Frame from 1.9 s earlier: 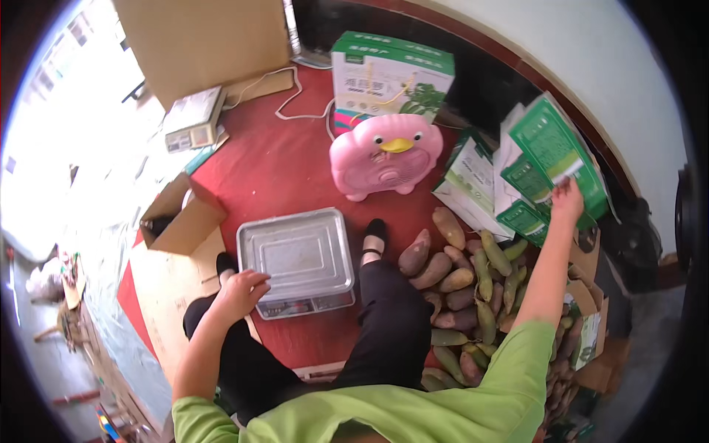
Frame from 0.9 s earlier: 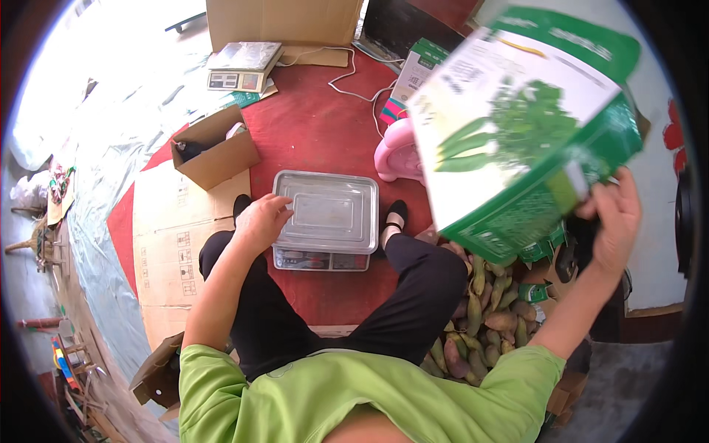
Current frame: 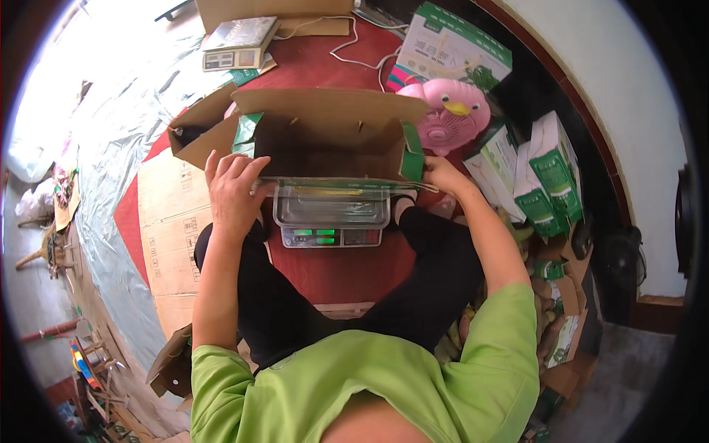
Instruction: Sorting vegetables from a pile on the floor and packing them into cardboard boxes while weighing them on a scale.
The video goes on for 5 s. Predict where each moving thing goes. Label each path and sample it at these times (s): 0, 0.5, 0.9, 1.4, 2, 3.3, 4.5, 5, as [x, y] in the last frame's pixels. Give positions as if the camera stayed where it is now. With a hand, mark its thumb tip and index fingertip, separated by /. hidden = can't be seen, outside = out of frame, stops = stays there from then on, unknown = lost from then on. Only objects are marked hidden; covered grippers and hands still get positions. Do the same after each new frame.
green and white cardboard box: [327, 146] [344, 158] [349, 160] [349, 163] [349, 159] [325, 166] [354, 170] [350, 168]
green radish: hidden hidden [453, 296] [453, 296] [452, 299] [348, 149] hidden hidden
left hand: [267, 186]/[266, 156] [271, 184]/[275, 177] [286, 186]/[291, 168] [283, 188]/[285, 184] [291, 195]/[297, 188] [294, 198]/[301, 194] [293, 189]/[294, 183] [286, 185]/[281, 179]
right hand: [419, 178]/[408, 166] [439, 170]/[434, 158] [476, 230]/[476, 221] [439, 302]/[437, 305] [451, 292]/[444, 298] [391, 172]/[382, 138] [470, 269]/[474, 264] [438, 327]/[442, 325]

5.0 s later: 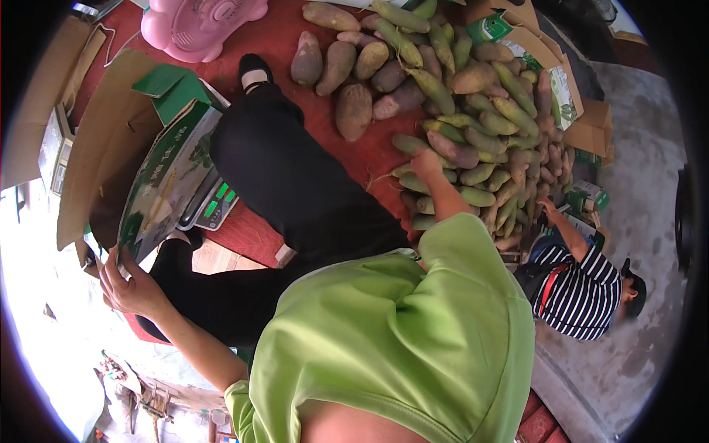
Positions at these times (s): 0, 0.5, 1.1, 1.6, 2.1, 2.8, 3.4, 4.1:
green and white cardboard box: [144, 161] [142, 163] [121, 185] [114, 196] [110, 203] [140, 165] [137, 162] [131, 170]
green radish: hidden hidden [445, 139] outside [142, 136] hidden hidden [182, 133]
left hand: [121, 247]/[116, 248] [123, 249]/[118, 248] [133, 256]/[125, 250] [135, 256]/[129, 249] [132, 258]/[129, 253] [129, 250]/[124, 244] [125, 255]/[119, 251] [130, 259]/[121, 252]
right hand: [410, 161]/[414, 156] [404, 180]/[402, 172] [432, 167]/[434, 149] outside [98, 178]/[78, 158] [374, 65]/[378, 58] [408, 150]/[406, 133] [398, 151]/[396, 144]

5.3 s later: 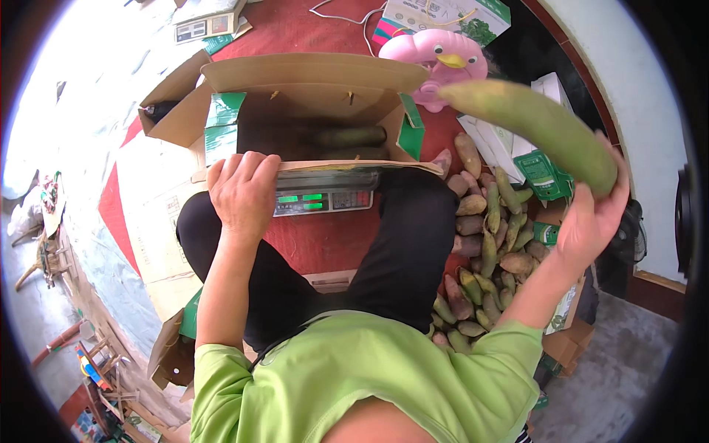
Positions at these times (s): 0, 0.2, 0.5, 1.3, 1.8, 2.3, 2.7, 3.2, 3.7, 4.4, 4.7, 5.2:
green and white cardboard box: [314, 124] [308, 124] [308, 120] [336, 126] [332, 122] [333, 123] [330, 122] [331, 118] [312, 123] [308, 125] [306, 124] [331, 127]
long green radish: [537, 127] [415, 81] [276, 133] hidden hidden hidden hidden hidden hidden hidden hidden hidden
green radish with thin root: [443, 309] [443, 309] [443, 309] [443, 309] [443, 309] hidden hidden hidden [468, 253] [406, 88] [282, 116] hidden
left hand: [267, 168]/[273, 164] [268, 168]/[274, 163] [268, 168]/[273, 166] [269, 160]/[268, 153] [260, 155]/[259, 149] [258, 158]/[259, 151] [256, 163]/[261, 153] [267, 164]/[273, 153] [274, 163]/[277, 160] [273, 164]/[278, 164] [275, 164]/[279, 163] [273, 163]/[276, 153]
right hand: [577, 184]/[603, 154] [477, 110]/[496, 46] [296, 146]/[278, 127] [483, 172]/[481, 158] [425, 282]/[425, 277] [410, 290]/[408, 290] [410, 286]/[410, 288] [443, 287]/[440, 291] [496, 244]/[487, 250] [528, 48]/[498, 62] [279, 78]/[281, 95] [484, 136]/[478, 132]

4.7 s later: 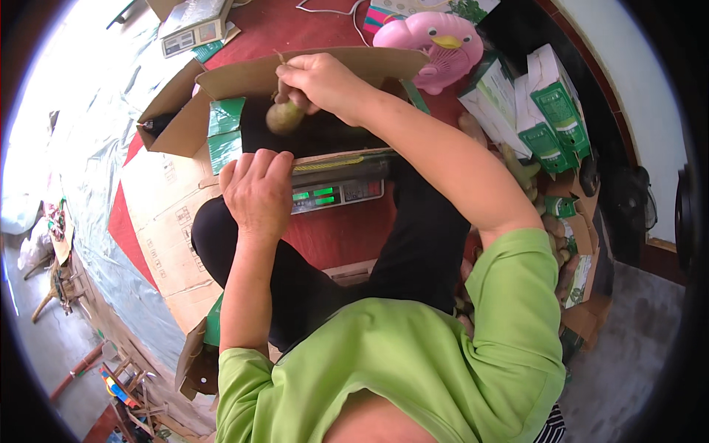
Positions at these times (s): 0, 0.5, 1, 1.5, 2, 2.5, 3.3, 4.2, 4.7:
green and white cardboard box: [312, 120] [336, 120] [346, 117] [329, 120] [328, 116] [329, 113] [332, 120] [326, 120] [321, 123]
green radish with thin root: [286, 114] hidden hidden hidden hidden hidden [330, 137] stops
green radish: hidden hidden hidden hidden hidden hidden hidden [527, 185] [336, 77]
left hand: [285, 162]/[289, 161] [282, 162]/[285, 152] [284, 151]/[281, 145] [264, 152]/[257, 145] [264, 154]/[257, 149] [264, 159]/[260, 154] [279, 175]/[282, 165] [285, 169]/[287, 159] [288, 168]/[290, 162]
right hand: [279, 76]/[283, 93] [488, 115]/[481, 112] [439, 278]/[439, 279] [427, 294]/[426, 295] [431, 287]/[430, 286] [430, 286]/[428, 286] [457, 290]/[460, 290] [578, 174]/[578, 177] outside

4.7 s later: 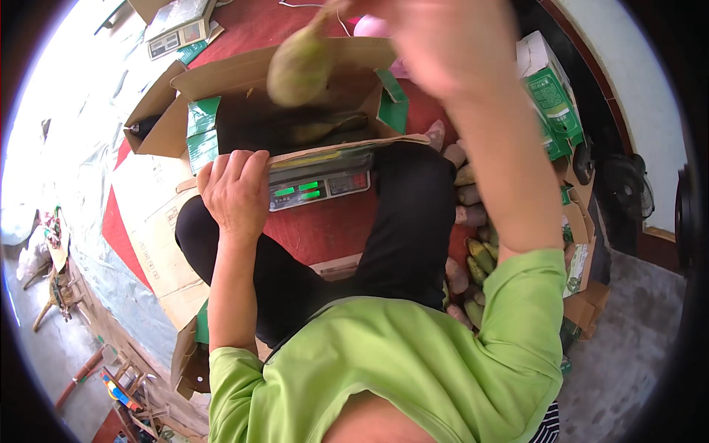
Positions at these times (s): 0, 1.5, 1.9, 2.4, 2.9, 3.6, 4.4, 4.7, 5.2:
green and white cardboard box: [294, 115] [315, 106] [312, 106] [308, 105] [297, 107] [302, 103] [301, 98] [302, 103] [297, 100]
green radish: [300, 66] hidden hidden [290, 140] stops
purple radish: [455, 275] [445, 276] [446, 278] [450, 274] [480, 136] [268, 114] hidden hidden hidden
left hand: [262, 162]/[263, 156] [248, 155]/[247, 148] [250, 159]/[251, 148] [258, 164]/[262, 151] [260, 163]/[265, 153] [258, 165]/[264, 154] [245, 151]/[234, 145] stops
right hand: outside [444, 263]/[436, 265] [447, 262]/[439, 266] [460, 263]/[452, 263] [507, 174]/[488, 158] [290, 108]/[296, 94] [415, 209]/[410, 207] [379, 188]/[372, 183] [384, 217]/[379, 214]

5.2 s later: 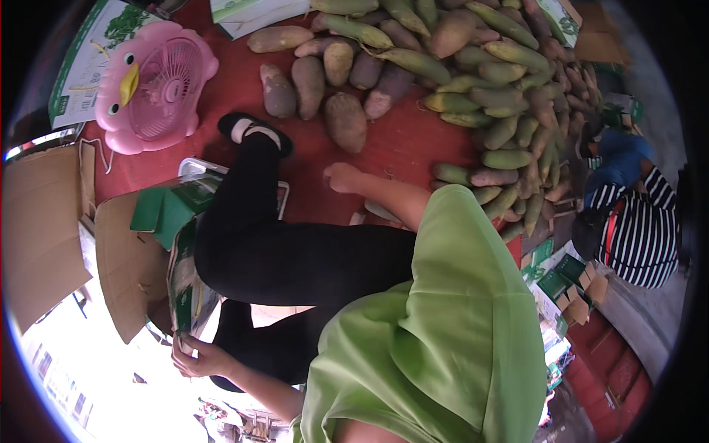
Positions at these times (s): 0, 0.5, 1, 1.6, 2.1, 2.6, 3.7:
green and white cardboard box: [161, 264] [160, 258] [162, 264] [163, 264] [159, 295] [156, 311] [165, 319]
pale green radish: [382, 210] [382, 210] [389, 209] hidden hidden [160, 114] [170, 310]
left hand: [180, 331]/[176, 334] [178, 330]/[173, 336] [180, 334]/[176, 337] [189, 333]/[181, 332] [198, 337]/[189, 333] [188, 334]/[179, 331] [188, 350]/[178, 351]
right hand: [332, 182]/[327, 182] [445, 179]/[446, 179] [400, 219]/[404, 199] [407, 201]/[410, 192] [422, 155]/[421, 143] [216, 104]/[192, 62] [194, 139]/[177, 131]

